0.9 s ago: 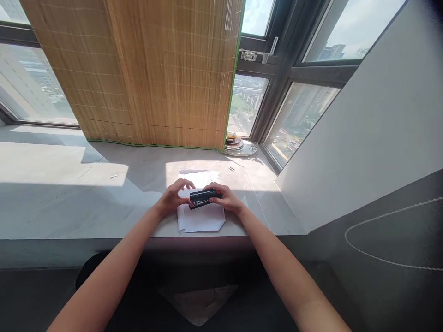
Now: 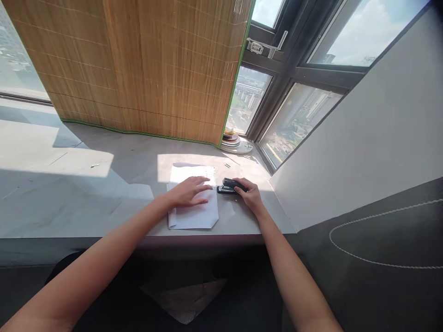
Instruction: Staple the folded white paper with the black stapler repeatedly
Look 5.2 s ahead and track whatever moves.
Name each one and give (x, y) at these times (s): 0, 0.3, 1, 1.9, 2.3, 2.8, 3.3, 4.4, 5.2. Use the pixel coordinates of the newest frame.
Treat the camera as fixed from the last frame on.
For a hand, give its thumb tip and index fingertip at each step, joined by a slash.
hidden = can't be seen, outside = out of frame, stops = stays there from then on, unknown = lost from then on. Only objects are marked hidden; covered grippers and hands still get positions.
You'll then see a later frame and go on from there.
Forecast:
black stapler with orange button: (231, 187) (231, 186) (225, 185) (224, 185) (224, 187) (230, 182) (229, 183) (225, 188) (209, 186)
folded white paper: (193, 198) (193, 198) (193, 198) (193, 198) (193, 198) (193, 198) (193, 198) (226, 205) (194, 202)
left hand: (205, 202)/(211, 193) (211, 208)/(220, 197) (215, 211)/(222, 199) (215, 211)/(223, 197) (215, 211)/(223, 197) (214, 209)/(221, 191) (159, 147)/(160, 164) (145, 145)/(145, 163) (113, 144)/(121, 163)
right hand: (235, 187)/(232, 181) (233, 189)/(228, 181) (232, 188)/(224, 179) (231, 188)/(221, 180) (233, 192)/(218, 183) (238, 185)/(233, 173) (235, 187)/(231, 174) (228, 189)/(231, 177) (188, 169)/(190, 160)

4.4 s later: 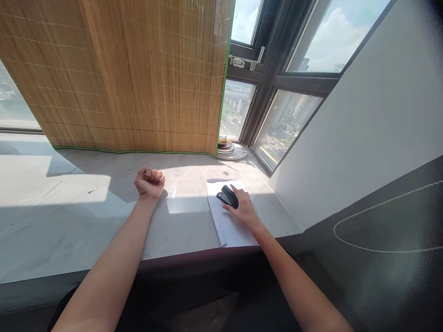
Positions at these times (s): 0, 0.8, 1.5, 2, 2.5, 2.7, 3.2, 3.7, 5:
black stapler with orange button: (228, 196) (212, 196) (212, 196) (212, 196) (212, 196) (212, 196) (206, 192) stops
folded white paper: (231, 214) (199, 215) (163, 223) (186, 215) (209, 207) stops
left hand: (143, 163)/(145, 182) (111, 167)/(121, 185) (79, 178)/(96, 186) (103, 169)/(112, 183) (177, 171)/(176, 180) (189, 187)/(188, 189) (186, 184)/(187, 185) (187, 186)/(190, 183) (178, 179)/(183, 182)
right hand: (231, 197)/(232, 184) (188, 181)/(189, 172) (158, 181)/(155, 170) unknown

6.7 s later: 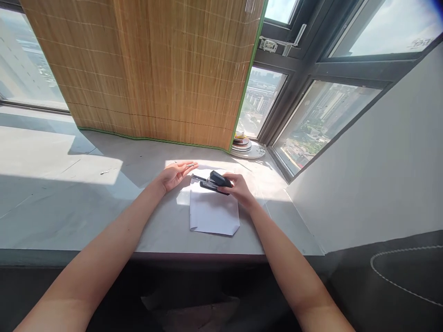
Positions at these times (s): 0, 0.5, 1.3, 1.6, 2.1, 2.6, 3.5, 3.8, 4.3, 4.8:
black stapler with orange button: (217, 182) (212, 193) (212, 192) (212, 192) (212, 192) (215, 185) (217, 182) (218, 181) (220, 184) (217, 186)
left hand: (189, 167)/(194, 163) (198, 173)/(197, 161) (189, 165)/(191, 160) (182, 171)/(184, 169) (181, 166)/(181, 167) (194, 165)/(197, 166) (202, 183)/(203, 183) (202, 182)/(205, 180) (206, 187)/(207, 174) (207, 185)/(209, 176)
right hand: (218, 187)/(217, 182) (215, 186)/(208, 176) (228, 177)/(221, 166) (247, 178)/(243, 171) (241, 170)/(236, 167) (214, 188)/(213, 179) (217, 183)/(215, 177) (218, 183)/(216, 176) (219, 186)/(217, 178) (216, 189)/(215, 180)

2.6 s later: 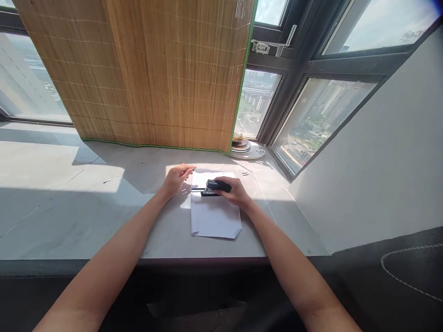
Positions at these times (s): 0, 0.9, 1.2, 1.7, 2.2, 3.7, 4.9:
black stapler with orange button: (216, 187) (218, 184) (218, 184) (220, 186) (218, 189) (237, 191) (232, 192)
left hand: (193, 169)/(196, 170) (202, 186)/(204, 186) (203, 186)/(205, 183) (206, 190)/(206, 177) (207, 188)/(209, 179) (220, 215)/(232, 199) (221, 215)/(232, 198)
right hand: (215, 191)/(212, 182) (218, 186)/(215, 179) (218, 186)/(216, 179) (219, 189)/(217, 180) (216, 191)/(215, 183) (235, 190)/(227, 182) (233, 192)/(223, 188)

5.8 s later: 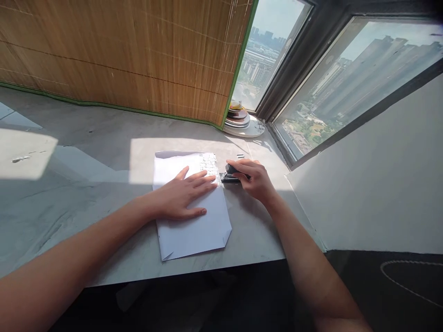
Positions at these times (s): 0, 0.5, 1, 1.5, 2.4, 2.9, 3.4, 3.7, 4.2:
black stapler with orange button: (233, 172) (237, 168) (172, 180) (241, 190) (127, 186) (127, 186) (127, 186) (127, 186) (172, 179)
folded white paper: (191, 205) (191, 205) (189, 206) (247, 212) (163, 209) (189, 204) stops
left hand: (206, 211)/(221, 187) (209, 199)/(218, 177) (125, 120)/(119, 151) (132, 124)/(123, 150) outside/(38, 148) outside/(17, 147) outside/(3, 147) outside/(38, 144) (156, 140)/(139, 155)
right hand: (236, 171)/(226, 163) (239, 171)/(233, 154) (178, 185)/(174, 176) (237, 190)/(239, 176) (148, 159)/(154, 144) (161, 137)/(164, 141) unknown

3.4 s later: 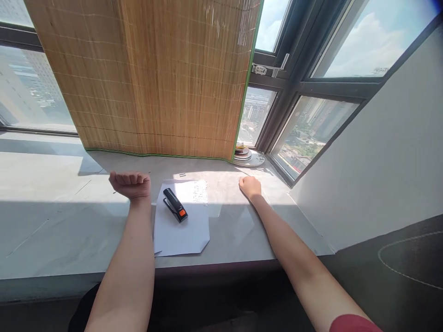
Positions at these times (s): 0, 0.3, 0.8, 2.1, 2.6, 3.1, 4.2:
black stapler with orange button: (175, 205) (175, 205) (204, 199) (217, 200) (217, 200) (215, 199) (197, 192)
left hand: (100, 171)/(124, 183) (123, 162)/(137, 180) (196, 173)/(185, 183) (206, 190)/(210, 192) (201, 187)/(206, 190) (198, 186)/(204, 186) (177, 185)/(185, 179)

